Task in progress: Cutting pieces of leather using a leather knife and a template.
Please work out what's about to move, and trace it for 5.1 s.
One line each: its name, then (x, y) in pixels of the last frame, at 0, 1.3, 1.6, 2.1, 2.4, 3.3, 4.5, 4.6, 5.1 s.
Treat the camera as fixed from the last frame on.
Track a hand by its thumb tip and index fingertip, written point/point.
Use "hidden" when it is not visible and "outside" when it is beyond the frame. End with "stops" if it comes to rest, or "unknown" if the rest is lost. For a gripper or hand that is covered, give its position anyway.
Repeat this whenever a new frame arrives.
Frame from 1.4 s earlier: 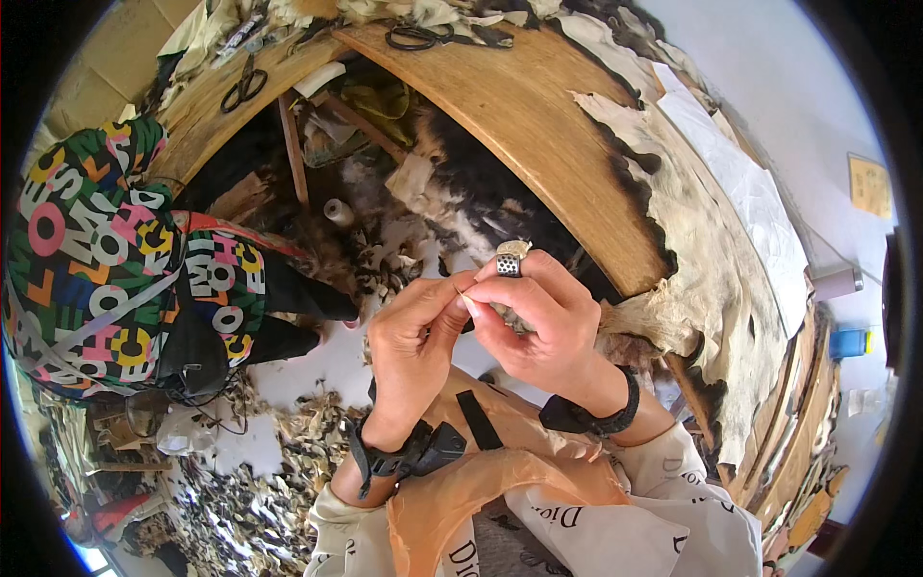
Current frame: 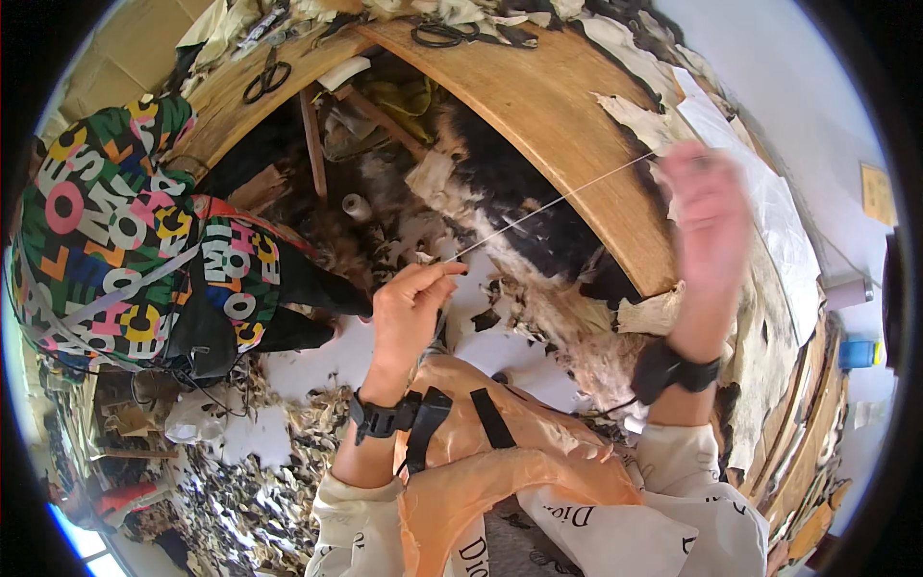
needle with white thread: (551, 203) (535, 222) (583, 215) (632, 250) (642, 271) (709, 543) hidden hidden (770, 452)
cream hide piece: (736, 310) (736, 310) (736, 310) (736, 310) (736, 310) (736, 310) (749, 390) stops
left hand: (449, 283)/(458, 263) (433, 271)/(432, 295) (372, 252)/(375, 266) (366, 240)/(366, 252) (380, 221)/(380, 235) (597, 142)/(598, 153) (753, 393)/(755, 389) (752, 398)/(754, 393) (751, 408)/(758, 406)
right hand: (725, 171)/(703, 166) (676, 176)/(659, 173) (829, 220)/(823, 200) (874, 312)/(874, 298) (879, 367)/(881, 352) (736, 576)/(740, 571) (757, 431)/(757, 427) (755, 432)/(755, 427) (760, 467)/(764, 459)

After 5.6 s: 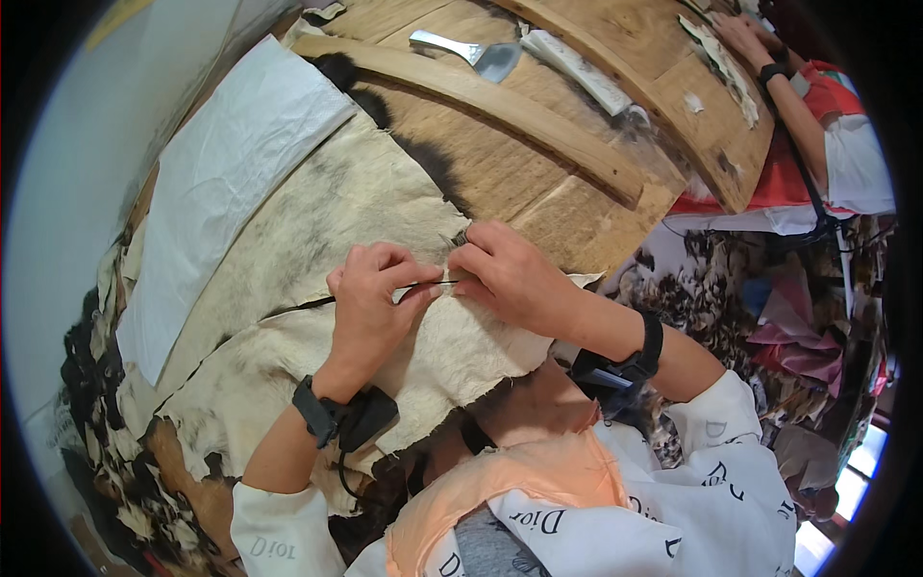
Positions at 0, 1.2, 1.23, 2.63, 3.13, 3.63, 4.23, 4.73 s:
needle with white thread: (453, 281) (456, 272) (456, 273) hidden (480, 259) (585, 275) (579, 232) (540, 233)
cream hide piece: (397, 358) (399, 355) (399, 355) (371, 355) (376, 353) (399, 343) (392, 351) (395, 351)
left hand: (435, 295)/(435, 278) (429, 286)/(436, 269) (430, 285)/(437, 269) (439, 271)/(438, 261) (436, 282)/(447, 261) (442, 281)/(454, 258) (441, 285)/(453, 263) (440, 284)/(449, 268)
right hand: (461, 290)/(461, 269) (475, 262)/(469, 262) (473, 262)/(469, 263) (457, 294)/(447, 271) (518, 301)/(500, 283) unknown

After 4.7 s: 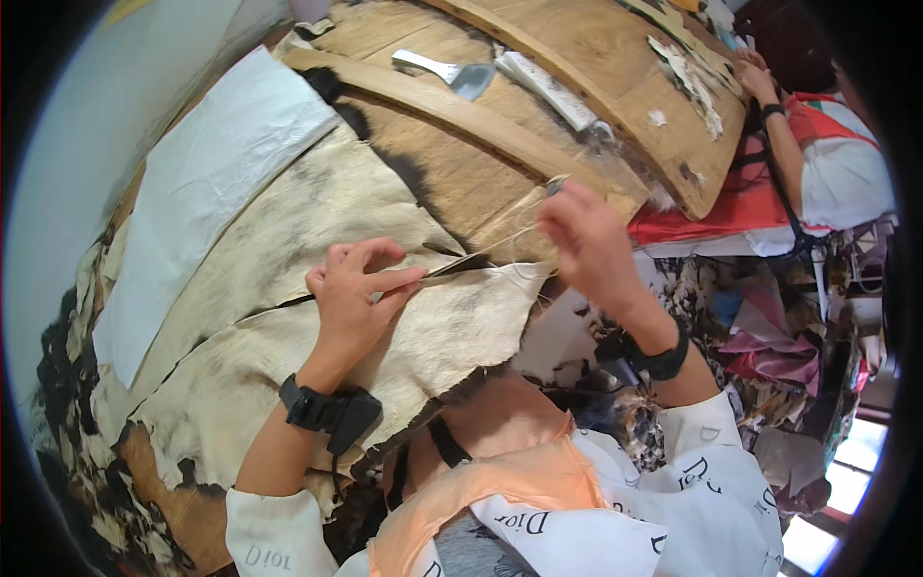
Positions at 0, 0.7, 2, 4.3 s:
needle with white thread: (508, 239) (597, 375) (460, 374) (438, 307)
cream hide piece: (368, 361) (370, 358) (362, 370) (333, 365)
left hand: (412, 291)/(421, 275) (415, 290)/(424, 274) (411, 295)/(423, 277) (424, 312)/(433, 286)
right hand: (545, 226)/(551, 221) (718, 422)/(705, 407) (512, 398)/(489, 402) (472, 341)/(468, 339)

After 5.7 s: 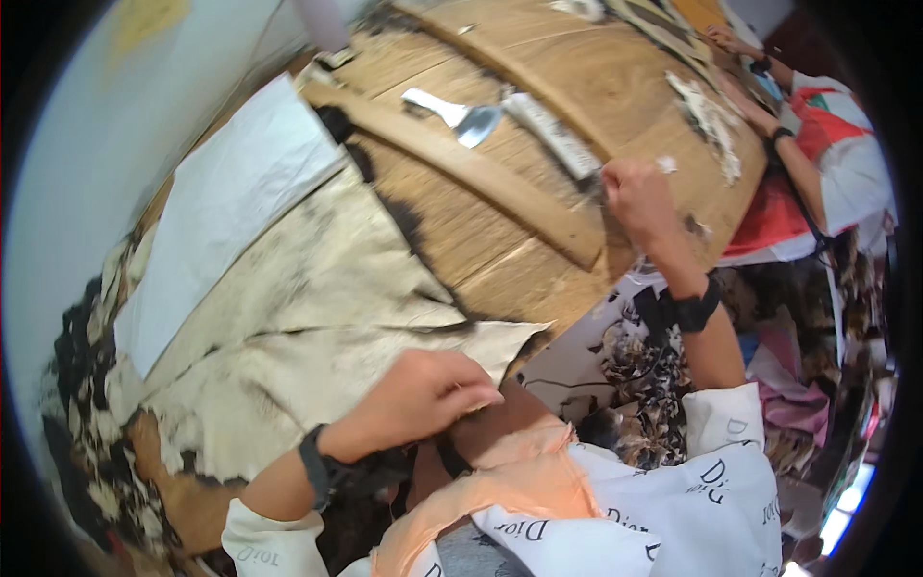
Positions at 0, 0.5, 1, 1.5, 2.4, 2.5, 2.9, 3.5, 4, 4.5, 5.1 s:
needle with white thread: (606, 195) (599, 217) (599, 217) (599, 217) hidden hidden hidden hidden hidden hidden hidden
white and tan paper template: (224, 195) (224, 195) (224, 195) (224, 195) (224, 195) (224, 195) (261, 206) (256, 199) (235, 202) (294, 296) (304, 290)
silver leather knife: (456, 115) (456, 115) (456, 115) (456, 115) (456, 115) (456, 115) (456, 115) (452, 111) (457, 113) (443, 112) (414, 99)
flat wooden slat: (461, 164) (461, 164) (461, 164) (461, 164) (461, 164) (461, 164) (461, 164) (461, 164) (461, 164) (461, 164) (387, 102)
left hand: (485, 393)/(482, 386) (431, 358)/(419, 300) (435, 360)/(420, 290) (438, 368)/(430, 300) (334, 426)/(309, 380) (278, 426)/(259, 390) (112, 328)/(119, 331) (144, 234)/(143, 229) (125, 368)/(114, 359) (293, 474)/(302, 449) (315, 463)/(323, 434)
right hand: (609, 180)/(607, 181) (488, 294)/(492, 270) (456, 354)/(449, 320) (484, 329)/(502, 334) (497, 303)/(497, 299) (452, 264)/(460, 260) (382, 158)/(396, 158) (471, 116)/(474, 111) (447, 122)/(455, 104) (435, 117)/(443, 106) (415, 122)/(406, 98)

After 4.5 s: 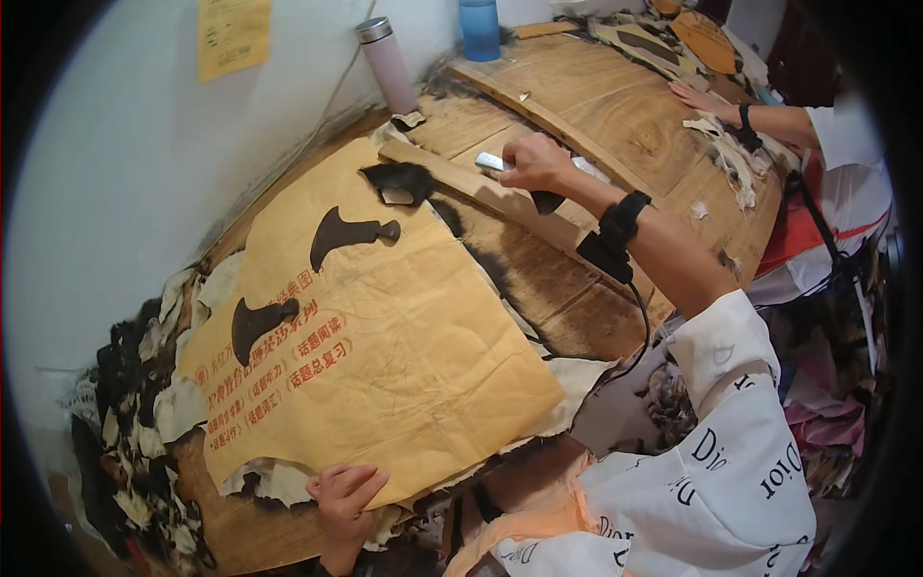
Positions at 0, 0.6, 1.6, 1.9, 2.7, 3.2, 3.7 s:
white and tan paper template: (368, 339) (365, 340) (342, 333) stops
silver leather knife: (515, 173) (495, 161) (368, 362) (362, 368) (361, 357) stops
flat wooden slat: (498, 199) (477, 161) (346, 359) (352, 364) (376, 367) stops
left hand: (368, 501)/(382, 477) (389, 494)/(403, 464) (271, 432)/(241, 413) (281, 437)/(248, 415) (208, 393)/(198, 378) (209, 371)/(197, 362) (205, 382)/(194, 372)
right hand: (508, 178)/(512, 167) (493, 182)/(484, 160) (386, 370)/(352, 358) (378, 378)/(350, 360) (440, 203)/(460, 201) (464, 167)/(472, 168) (470, 168)/(479, 171)

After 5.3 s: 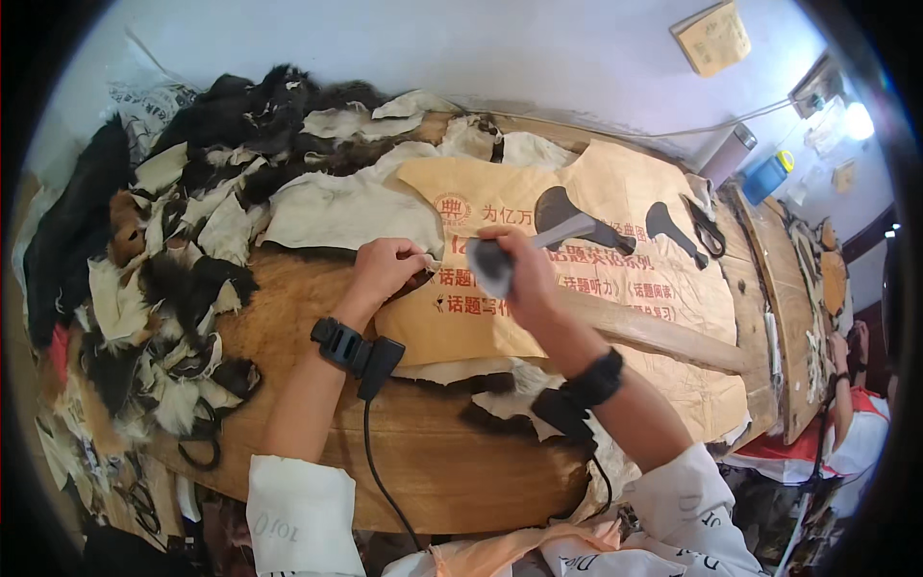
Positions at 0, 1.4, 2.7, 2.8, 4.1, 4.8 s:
silver leather knife: (522, 250) (455, 255) (694, 314) (703, 314) (724, 418) (720, 400)
small hide scrap: (430, 265) (322, 193) hidden hidden hidden hidden
left hand: (428, 259)/(424, 261) (307, 185)/(312, 202) (490, 356)/(485, 311) (487, 357)/(481, 313) (731, 414)/(724, 407) (729, 398)/(721, 402)
right hand: (503, 238)/(480, 234) (443, 243)/(422, 249) (688, 326)/(686, 305) (697, 328)/(697, 310) (712, 366)/(706, 375) (729, 390)/(726, 388)

